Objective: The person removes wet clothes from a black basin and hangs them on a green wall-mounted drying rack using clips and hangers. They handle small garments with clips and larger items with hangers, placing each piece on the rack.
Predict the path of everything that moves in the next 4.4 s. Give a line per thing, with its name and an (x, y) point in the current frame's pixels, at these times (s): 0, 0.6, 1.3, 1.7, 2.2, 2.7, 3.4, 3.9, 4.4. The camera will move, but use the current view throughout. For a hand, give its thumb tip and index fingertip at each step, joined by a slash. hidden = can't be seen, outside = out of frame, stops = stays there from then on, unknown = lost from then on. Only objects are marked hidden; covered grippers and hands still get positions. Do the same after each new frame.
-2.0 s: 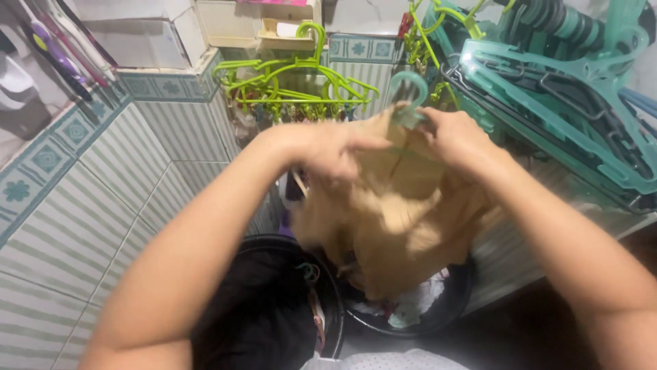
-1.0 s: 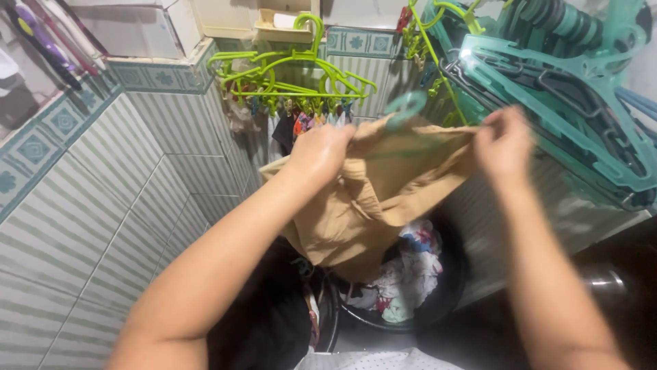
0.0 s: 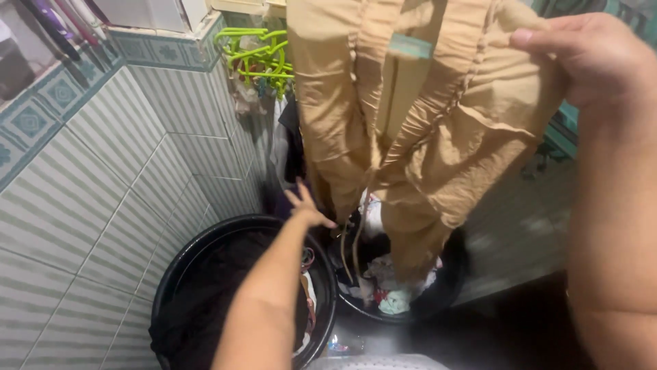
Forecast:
tan drawstring garment: (416, 118) (381, 118) (220, 234) (233, 272) (252, 279) (262, 278) (258, 270) stops
teal plastic hanger: (411, 43) (390, 25) (269, 184) (276, 237) (291, 235) stops
light gray lettered shorts: (355, 283) (355, 283) (355, 283) (355, 283) (355, 283) (355, 283) (370, 254) (401, 206) (430, 192)
left hand: (333, 225)/(296, 184) (330, 183)/(315, 190) (145, 296)/(151, 287) (216, 317)/(179, 295) (256, 311)/(245, 288) (258, 304)/(252, 289) (314, 289)/(308, 274) (403, 242)/(378, 205) (425, 211)/(417, 180)
right hand: (523, 35)/(513, 39) (506, 40)/(463, 29) (310, 221)/(300, 219) (297, 268)/(296, 270) (337, 288)/(346, 285) (363, 296)/(365, 286) (369, 256)/(370, 250) (421, 194)/(406, 200) (464, 185)/(435, 176)

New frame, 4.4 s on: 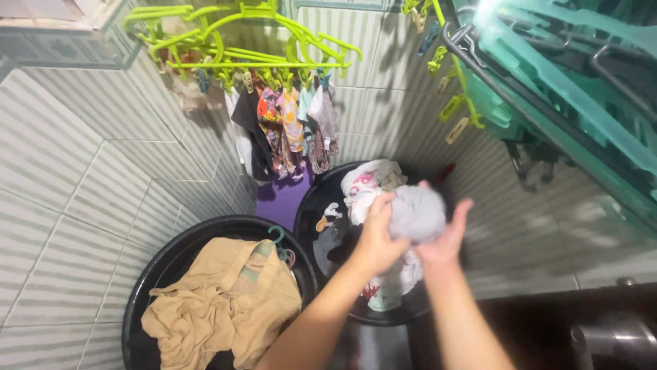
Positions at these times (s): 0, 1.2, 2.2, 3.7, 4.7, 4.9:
light gray lettered shorts: (416, 214) hidden (459, 214) (388, 195) (373, 196) (351, 209)
teal plastic hanger: (590, 57) (590, 57) (590, 57) (590, 57) (647, 57) outside
left hand: (410, 237)/(399, 198) (412, 362)/(430, 365) (411, 270)/(406, 217) (266, 86)/(260, 86) (416, 135)/(443, 103) (389, 116)/(417, 91)
right hand: (458, 199)/(423, 185) (353, 301)/(357, 298) (462, 171)/(473, 149) (543, 204)/(535, 202) outside outside

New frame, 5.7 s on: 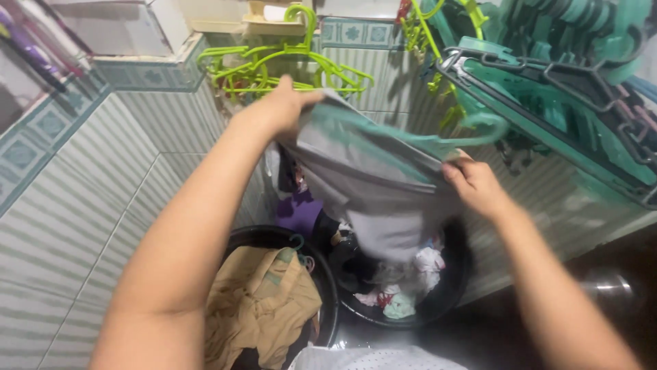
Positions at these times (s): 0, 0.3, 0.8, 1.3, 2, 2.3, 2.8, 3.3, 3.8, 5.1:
light gray lettered shorts: (375, 185) (375, 182) (353, 195) (309, 218) (228, 282) (203, 326) (228, 317) (211, 315) stops
teal plastic hanger: (416, 144) (400, 151) (377, 162) (313, 166) (223, 258) (234, 275) (274, 271) stops
dark navy shorts: (360, 261) (360, 261) (360, 261) (360, 261) (360, 261) (360, 261) (360, 261) (351, 269) (365, 233) (338, 208)
left hand: (296, 132)/(327, 94) (322, 163)/(310, 141) (343, 170)/(336, 164) (287, 183)/(285, 179) (200, 266)/(201, 256) (209, 285)/(209, 257) (275, 307)/(277, 287) (309, 310)/(309, 296) (350, 253)/(342, 217) (304, 195)/(333, 201)
right hand: (444, 169)/(446, 168) (420, 162)/(428, 158) (411, 177)/(428, 156) (386, 183)/(387, 175) (260, 284)/(258, 277) (253, 312)/(249, 311) (310, 295)/(312, 286) (346, 261)/(354, 254) (380, 216)/(378, 208) (354, 208)/(328, 176)

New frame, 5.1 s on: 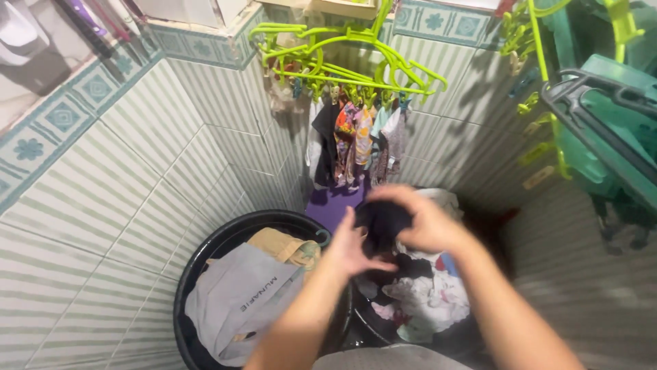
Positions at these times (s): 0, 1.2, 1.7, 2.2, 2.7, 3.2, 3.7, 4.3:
dark navy shorts: (383, 224) hidden (383, 183) (394, 211) (414, 183) (377, 196) (383, 192) (431, 236)
left hand: (348, 203)/(379, 215) (427, 303)/(426, 299) (379, 168)/(371, 164) (372, 151)/(361, 162) (342, 203)/(353, 191) (340, 164)/(323, 157) (323, 185)/(313, 176) (387, 209)/(386, 211)
right hand: (403, 235)/(381, 195) (363, 253)/(374, 256) (422, 169)/(424, 169) (403, 182)/(393, 184) (480, 124)/(467, 133) (422, 140)/(403, 144) (445, 151)/(440, 153) (477, 172)/(466, 179)

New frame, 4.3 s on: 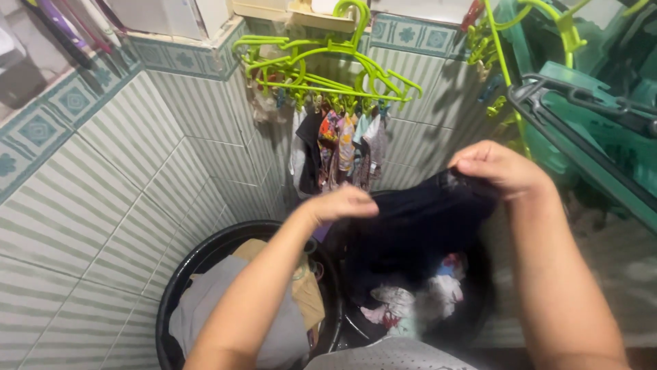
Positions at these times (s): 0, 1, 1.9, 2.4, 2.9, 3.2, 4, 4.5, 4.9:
dark navy shorts: (416, 231) (369, 191) (392, 221) (394, 220) (399, 211) (373, 193) (331, 218) (334, 221) (301, 225)
dark gray plastic hanger: (601, 123) (601, 123) outside outside (489, 163) (470, 139) (459, 162) (358, 195) (335, 181)
left hand: (373, 208)/(372, 210) (282, 180)/(292, 161) (427, 165)/(424, 146) (442, 135)/(432, 129) (431, 119)/(429, 116) (302, 152)/(318, 123) (272, 173)/(297, 133) (286, 218)/(312, 181) (282, 196)/(286, 181)
right hand: (454, 168)/(445, 176) (446, 214)/(445, 176) outside outside (482, 184)/(474, 181) (493, 172)/(498, 168) (454, 193)/(453, 186) (383, 197)/(385, 189) (366, 199)/(366, 174)

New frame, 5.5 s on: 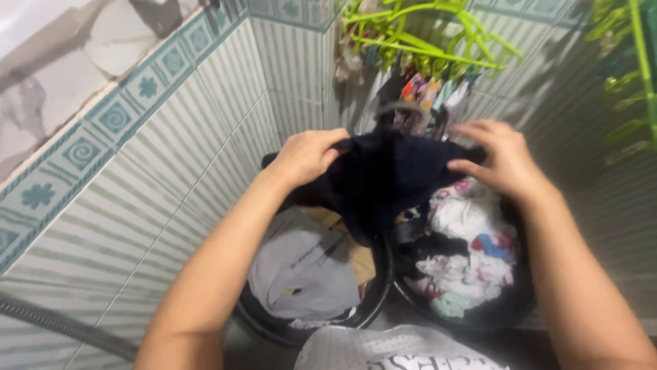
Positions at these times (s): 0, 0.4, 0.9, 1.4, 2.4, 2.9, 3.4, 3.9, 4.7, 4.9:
dark navy shorts: (375, 180) (316, 219) (301, 269) (306, 244) stops
dark gray plastic hanger: (388, 134) (304, 202) (331, 233) (342, 234) (351, 230) (351, 230) (351, 230) (351, 230) (351, 230) hidden
small blue-gray garment: (399, 254) (399, 254) (399, 254) (399, 254) (423, 223) (472, 195) (507, 185) (531, 172) (508, 175) (504, 175)
left hand: (336, 153)/(343, 140) (280, 203)/(285, 194) (302, 248)/(308, 223) (362, 259)/(367, 245) (401, 255)/(395, 228) (459, 199)/(453, 183) (475, 172)/(496, 182) (567, 223)/(569, 220) (504, 233)/(500, 222) (489, 123)/(475, 114)
right hand: (457, 167)/(457, 139) (358, 239)/(357, 228) (332, 279)/(334, 275) (400, 282)/(404, 276) (433, 228)/(428, 214) (502, 207)/(499, 193) (522, 174)/(534, 154) (525, 145)/(517, 167) (486, 191)/(479, 192) (548, 167)/(541, 165)

